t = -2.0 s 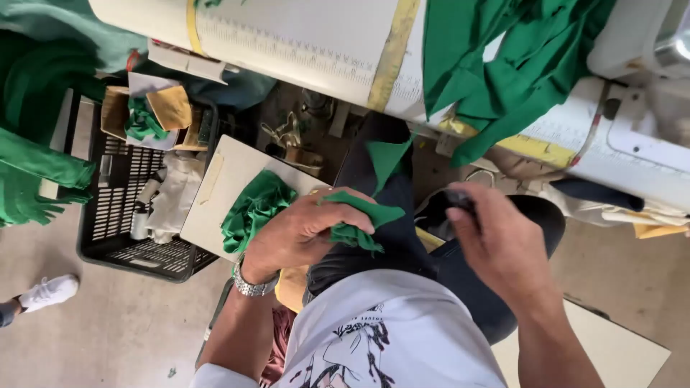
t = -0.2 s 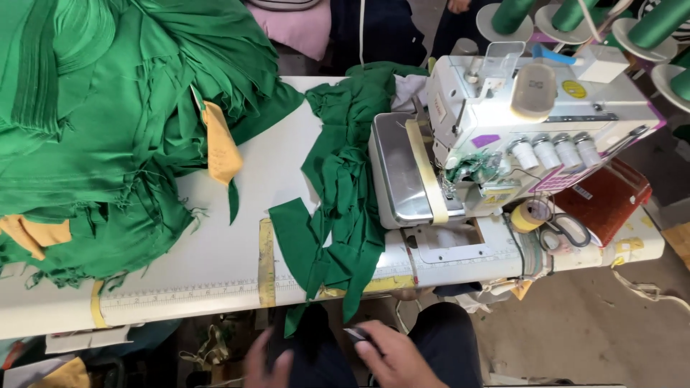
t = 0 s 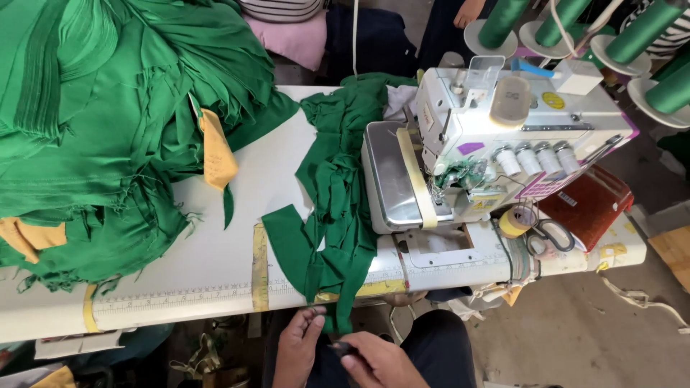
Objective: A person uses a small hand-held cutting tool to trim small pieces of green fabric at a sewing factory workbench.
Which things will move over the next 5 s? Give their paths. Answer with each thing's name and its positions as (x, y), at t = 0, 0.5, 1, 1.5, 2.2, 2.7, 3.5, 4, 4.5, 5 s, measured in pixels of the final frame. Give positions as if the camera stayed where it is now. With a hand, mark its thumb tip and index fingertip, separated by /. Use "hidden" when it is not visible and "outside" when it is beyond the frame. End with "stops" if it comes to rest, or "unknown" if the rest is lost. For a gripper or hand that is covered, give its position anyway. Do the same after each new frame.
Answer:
thread snips: (341, 349) (352, 313) (303, 331) (319, 332) (352, 318) (327, 240) (293, 311) (324, 245) (309, 320) (295, 326)
chain of green fabric pieces: (332, 199) (325, 215) (299, 251) (344, 212) (351, 210) (337, 195) (294, 235) (320, 202) (287, 244) (297, 248)
bunch of green fabric pieces: hidden hidden (288, 374) (283, 361) (276, 347) (229, 315) (269, 343) (258, 314) (233, 371) (261, 348)
left hand: (319, 317)/(325, 311) (287, 347)/(292, 338) (293, 352)/(296, 347) (309, 326)/(314, 317) (273, 342)/(274, 331) (204, 300)/(199, 274) (272, 338)/(257, 308) (259, 312)/(253, 292) (232, 358)/(229, 340) (269, 345)/(262, 296)
right hand: (345, 355)/(337, 342) (354, 324)/(349, 313) (304, 339)/(304, 322) (325, 334)/(323, 329) (347, 324)/(350, 319) (323, 249)/(326, 233) (293, 318)/(293, 303) (320, 252)/(333, 258) (307, 329)/(312, 315) (292, 338)/(297, 318)

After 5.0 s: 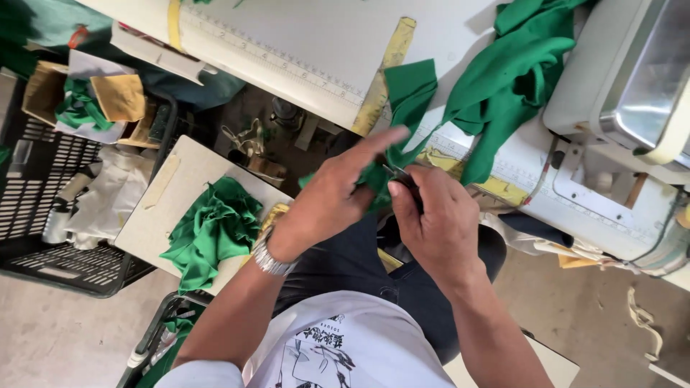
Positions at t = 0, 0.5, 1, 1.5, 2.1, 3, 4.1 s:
thread snips: (401, 177) (433, 153) (491, 118) (479, 253) (455, 215) (476, 152) (404, 221)
chain of green fabric pieces: (505, 86) (512, 82) (513, 76) (509, 79) (490, 109) (480, 121) (444, 142)
bunch of green fabric pieces: hidden hidden hidden hidden (397, 228) (381, 233) (385, 219)
bunch of green fabric pieces: (367, 181) (388, 189) (229, 244) hidden hidden hidden hidden
left hand: (370, 181)/(403, 123) (368, 196)/(407, 177) (224, 254)/(223, 252) (368, 214)/(382, 202) (410, 206)/(420, 204) (375, 229)/(386, 231) (382, 220)/(400, 201)
right hand: (392, 188)/(406, 170) (432, 160)/(437, 155) (477, 122)/(501, 91) (456, 245)/(465, 244) (452, 221)/(457, 209) (468, 162)/(472, 147) (406, 231)/(403, 221)

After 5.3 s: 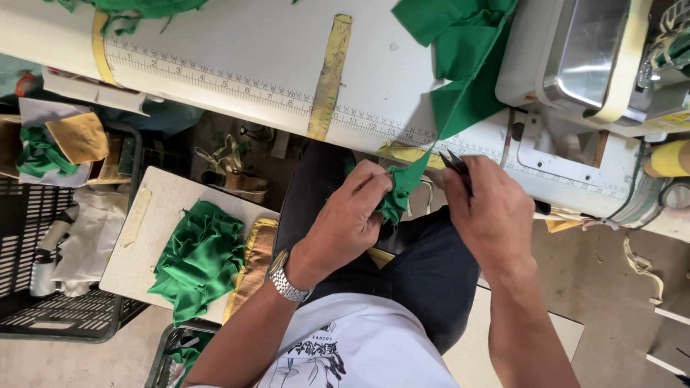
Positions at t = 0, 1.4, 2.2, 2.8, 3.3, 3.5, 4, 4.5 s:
thread snips: (455, 165) hidden (411, 214) (311, 236) (359, 216) (356, 197) (414, 197) (357, 206)
chain of green fabric pieces: (464, 65) hidden (377, 109) (352, 122) (364, 107) (369, 101) (419, 56) (400, 72)
bunch of green fabric pieces: hidden hidden hidden (298, 270) (311, 220) (315, 225) (320, 201) (274, 231)
left hand: (375, 204)/(394, 197) (222, 246)/(198, 224) (258, 216)/(281, 216) (307, 253)/(311, 219) (312, 230)/(316, 216) (326, 244)/(330, 229) (328, 203)/(330, 188) (269, 231)/(267, 227)

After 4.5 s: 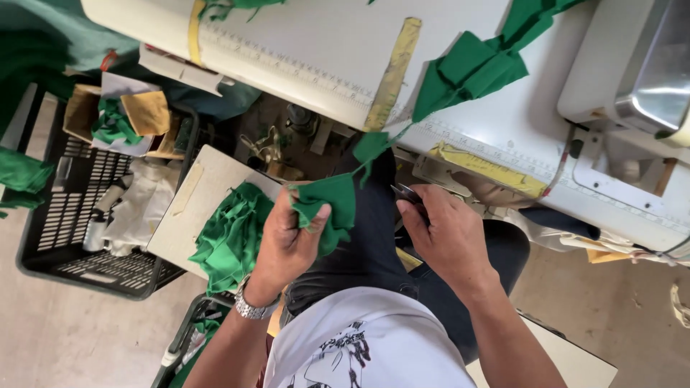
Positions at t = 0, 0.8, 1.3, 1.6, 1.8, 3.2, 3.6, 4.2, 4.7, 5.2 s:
thread snips: (408, 195) (440, 184) (502, 117) hidden hidden (531, 39) (531, 39) (531, 39) (481, 7) (492, 167)
chain of green fabric pieces: (469, 70) (456, 85) (457, 89) (457, 89) (457, 89) (457, 89) (457, 89) (457, 89) outside (506, 15)
stack of green fabric pieces: (232, 237) (232, 237) (232, 237) (232, 237) (232, 237) (498, 242) outside hidden hidden hidden
bunch of green fabric pieces: (323, 210) (359, 192) (322, 218) (214, 229) hidden hidden hidden hidden hidden hidden
left hand: (318, 210)/(317, 205) (359, 182)/(360, 172) (318, 194)/(325, 177) (237, 227)/(228, 202) (268, 227)/(232, 194) (445, 292)/(451, 244) (616, 344)/(631, 307) (451, 94)/(462, 81) (462, 51)/(471, 47) (481, 20)/(486, 22)
right hand: (403, 199)/(409, 191) (434, 188)/(443, 184) (486, 115)/(506, 108) unknown

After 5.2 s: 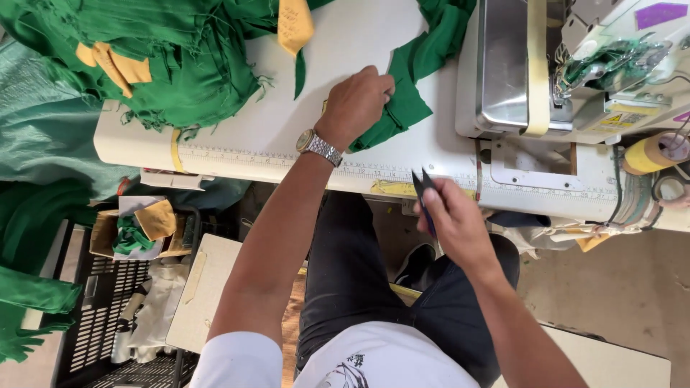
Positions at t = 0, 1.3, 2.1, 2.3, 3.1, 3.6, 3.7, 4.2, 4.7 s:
thread snips: (425, 196) (340, 197) (460, 256) (491, 271) (445, 227) (376, 204) (375, 200) (399, 195) (423, 195)
chain of green fabric pieces: (404, 86) (365, 126) (395, 116) (395, 116) (385, 114) (381, 125) (384, 122) (395, 122) (388, 139)
small green fabric piece: hidden (315, 230) (544, 178) (569, 181) hidden hidden hidden hidden hidden
bunch of green fabric pieces: hidden hidden hidden hidden hidden hidden hidden (367, 209) (354, 208)
left hand: (384, 95)/(388, 96) (293, 222)/(299, 223) (506, 198)/(524, 164) (371, 169)/(373, 150) (353, 172)/(348, 165) (346, 211)/(345, 202) (353, 217)/(348, 198) (368, 209)/(371, 197) (360, 201)/(365, 192)
right hand: (428, 191)/(421, 201) (339, 204)/(351, 200) (388, 266)/(388, 269) (477, 265)/(482, 260) (439, 228)/(435, 211) (378, 210)/(385, 197) (375, 208)/(382, 196) (400, 206)/(409, 193) (418, 202)/(423, 196)

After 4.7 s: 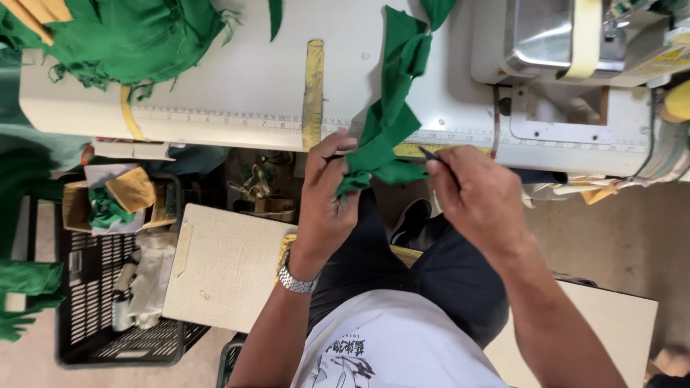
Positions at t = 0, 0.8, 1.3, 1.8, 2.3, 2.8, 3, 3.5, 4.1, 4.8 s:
thread snips: (433, 157) (418, 159) (404, 154) (378, 153) (374, 168) (380, 156) (382, 151) (388, 145) (429, 88) (392, 233)
chain of green fabric pieces: (397, 92) (386, 77) (393, 59) (381, 87) (370, 98) (381, 94) (378, 80) (400, 65) (392, 66) (409, 113)
bunch of green fabric pieces: (354, 178) (351, 182) (343, 184) (326, 220) (298, 235) (329, 189) (321, 197) (331, 188) (255, 268) (223, 272)
left hand: (361, 169)/(366, 159) (363, 172)/(360, 167) (358, 166)/(361, 155) (344, 204)/(347, 197) (322, 217)/(322, 209) (340, 174)/(340, 151) (331, 188)/(339, 178) (337, 180)/(343, 164) (250, 259)/(245, 250) (348, 198)/(361, 184)
right hand: (428, 167)/(433, 158) (414, 169)/(425, 157) (402, 163)/(409, 158) (378, 159)/(390, 152) (372, 174)/(385, 163) (372, 177)/(380, 172) (384, 157)/(395, 149) (391, 151)/(396, 150) (412, 100)/(420, 65) (375, 235)/(375, 222)

